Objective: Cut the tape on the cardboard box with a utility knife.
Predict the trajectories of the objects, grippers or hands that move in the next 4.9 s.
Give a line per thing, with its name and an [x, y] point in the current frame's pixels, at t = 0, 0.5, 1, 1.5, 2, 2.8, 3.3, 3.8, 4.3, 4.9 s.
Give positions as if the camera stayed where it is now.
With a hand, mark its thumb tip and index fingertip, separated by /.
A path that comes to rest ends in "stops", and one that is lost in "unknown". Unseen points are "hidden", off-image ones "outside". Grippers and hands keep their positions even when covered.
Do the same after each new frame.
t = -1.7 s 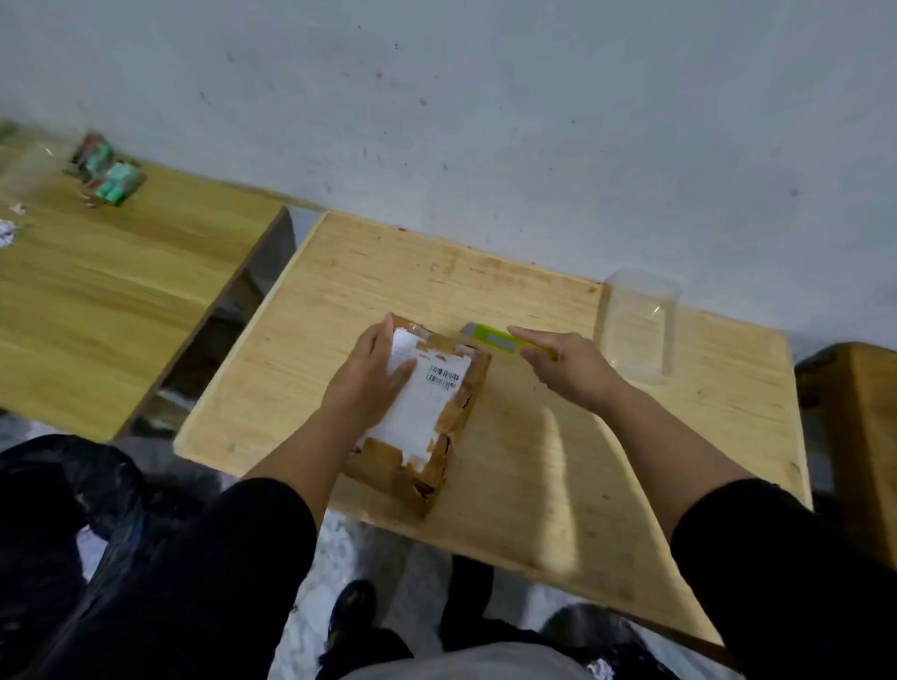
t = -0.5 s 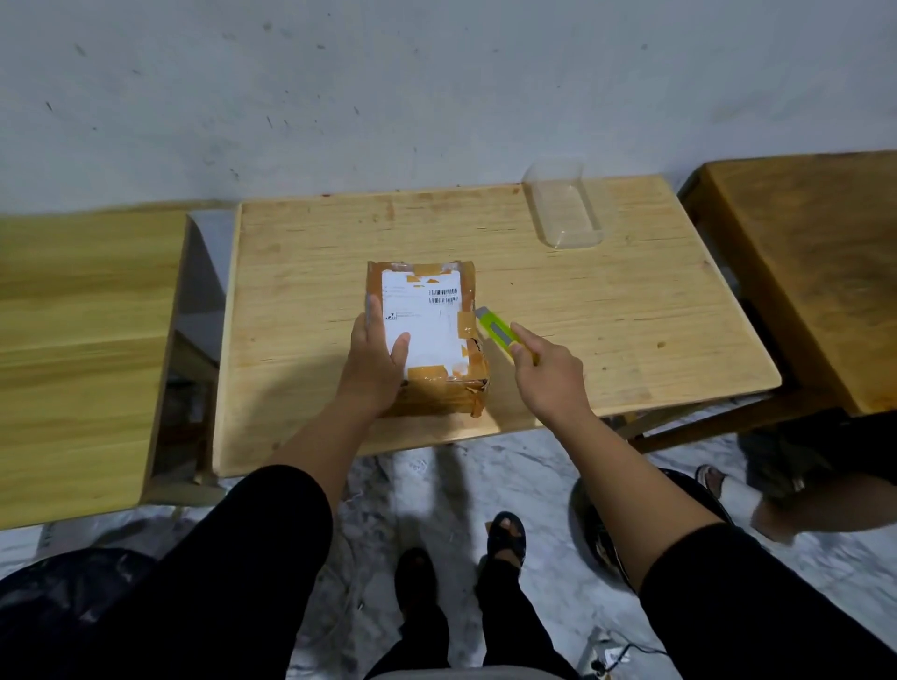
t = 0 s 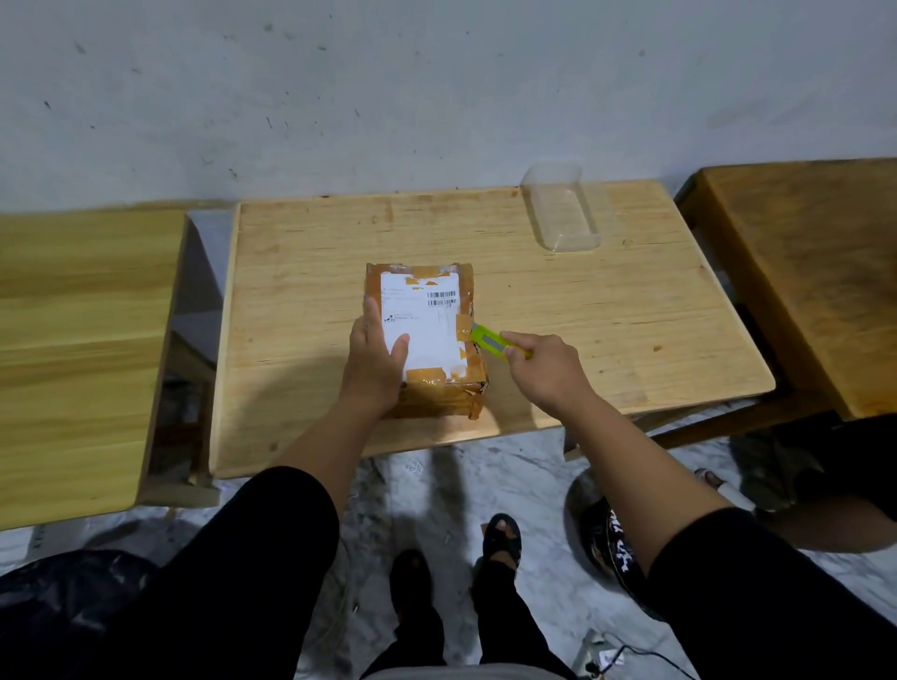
yellow-green utility knife: [496, 344] [503, 334] [447, 379] [461, 379] [504, 350] [492, 362] [494, 367] [497, 328] [492, 245] [492, 213]
left hand: [401, 334]/[366, 295] [393, 333]/[365, 297] [386, 343]/[369, 306] [387, 343]/[367, 307] [390, 343]/[368, 307] [389, 344]/[367, 307] [387, 344]/[367, 307] [390, 326]/[371, 292] [393, 310]/[374, 268] [398, 313]/[374, 276]
right hand: [514, 342]/[503, 329] [524, 338]/[509, 318] [476, 377]/[445, 360] [490, 372]/[454, 362] [520, 349]/[499, 330] [497, 372]/[492, 338] [497, 370]/[499, 337] [509, 352]/[508, 318] [493, 260]/[497, 246] [491, 226]/[491, 223]

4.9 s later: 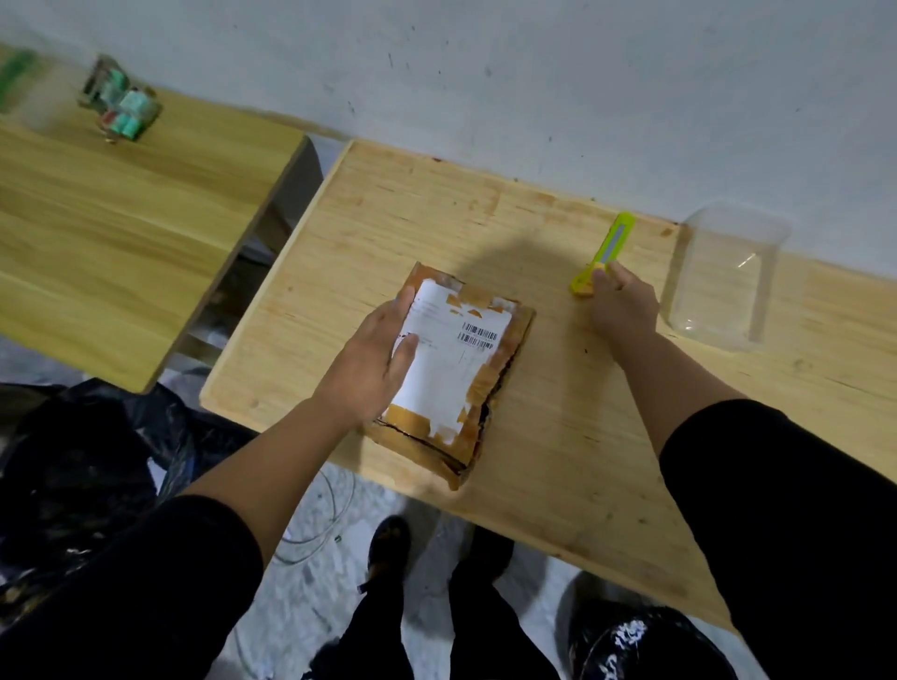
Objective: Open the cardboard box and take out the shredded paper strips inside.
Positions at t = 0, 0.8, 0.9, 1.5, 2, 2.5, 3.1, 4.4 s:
cardboard box with white label: [448, 369] [447, 370] [448, 381] [421, 413] [446, 374] [465, 359] [478, 344] [478, 344]
bunch of shredded white paper: hidden hidden hidden [454, 384] [454, 384] [454, 384] [461, 378] [461, 366]
left hand: [415, 335]/[411, 281] [403, 346]/[403, 297] [407, 336]/[401, 292] [395, 421]/[397, 353] [399, 415]/[391, 342] [413, 408]/[407, 320] [449, 412]/[459, 310] [453, 402]/[453, 309]
right hand: [600, 268]/[607, 262] [539, 378]/[552, 359] [533, 410]/[557, 393] [485, 462]/[532, 441] [554, 368]/[590, 320] [520, 362]/[559, 329] [462, 423]/[490, 326] [449, 404]/[457, 326]

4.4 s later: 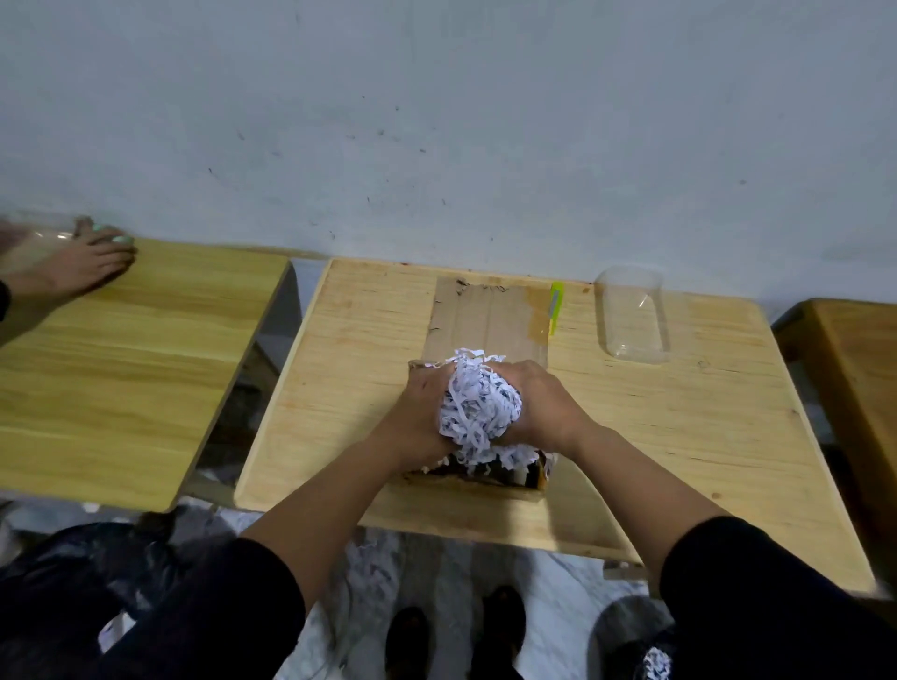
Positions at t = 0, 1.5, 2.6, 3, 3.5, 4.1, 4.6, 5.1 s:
bunch of shredded white paper: [479, 407] [639, 452] [663, 456] [648, 453] [658, 434] stops
left hand: [482, 435]/[460, 366] [636, 484]/[605, 406] [624, 438]/[632, 420] [595, 440]/[609, 416] [645, 447]/[648, 437] [647, 443]/[642, 425] [611, 437]/[597, 413] [606, 432]/[597, 413]
right hand: [478, 439]/[468, 377] [649, 482]/[645, 406] [691, 450]/[675, 427] [681, 420]/[674, 416] [669, 428]/[645, 422] [666, 425]/[645, 415] [685, 434]/[670, 421] [679, 424]/[665, 407]

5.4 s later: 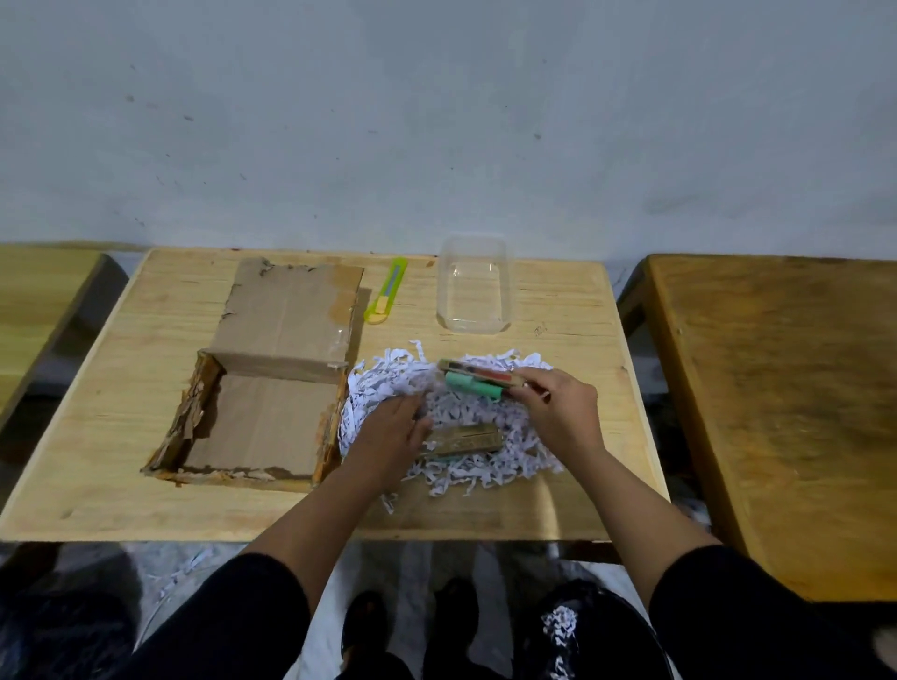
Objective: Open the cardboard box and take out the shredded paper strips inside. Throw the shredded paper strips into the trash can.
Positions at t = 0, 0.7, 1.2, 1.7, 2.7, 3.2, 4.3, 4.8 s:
green and red bundled item: [479, 380] [553, 308] [540, 292] [530, 283] stops
small brown rectangular pack: [462, 440] [462, 440] [462, 440] [462, 440] [520, 376] [557, 334] [541, 320] [541, 320]
left hand: [428, 417]/[426, 395] [451, 443]/[424, 407] [451, 442]/[428, 405] [441, 459]/[438, 409] [444, 449]/[437, 400] [440, 455]/[431, 412] [416, 475]/[434, 377] [436, 457]/[439, 399]
right hand: [515, 384]/[510, 371] [569, 327]/[578, 323] [553, 318]/[564, 316] [496, 398]/[494, 401] [536, 401]/[554, 382] [566, 347]/[572, 349] [503, 461]/[504, 369] [468, 438]/[458, 391]

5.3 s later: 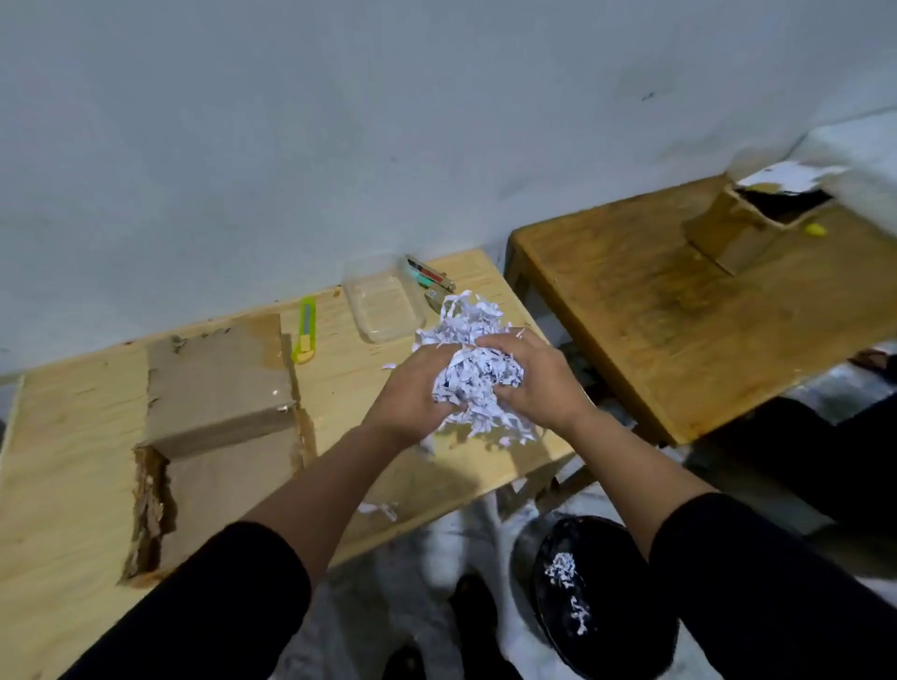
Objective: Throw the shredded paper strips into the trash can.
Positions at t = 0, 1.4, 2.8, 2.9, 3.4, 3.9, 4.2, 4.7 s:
bunch of shredded white paper: [474, 370] [584, 594] stops
small white paper scrap: [378, 509] [378, 509] [378, 509] [378, 509] [378, 509] [378, 509] [376, 505] [465, 434]
left hand: [460, 404]/[457, 352] [697, 578]/[685, 546] [378, 531]/[366, 521] [379, 527]/[350, 518] [385, 525]/[345, 505] [389, 529]/[344, 507] [387, 535]/[344, 505] [470, 483]/[440, 460]
right hand: [497, 391]/[478, 342] [735, 595]/[739, 564] [452, 476]/[459, 440] [450, 459]/[456, 417] [382, 393]/[386, 370] [386, 530]/[362, 484] [384, 505]/[376, 496] [471, 434]/[474, 432]

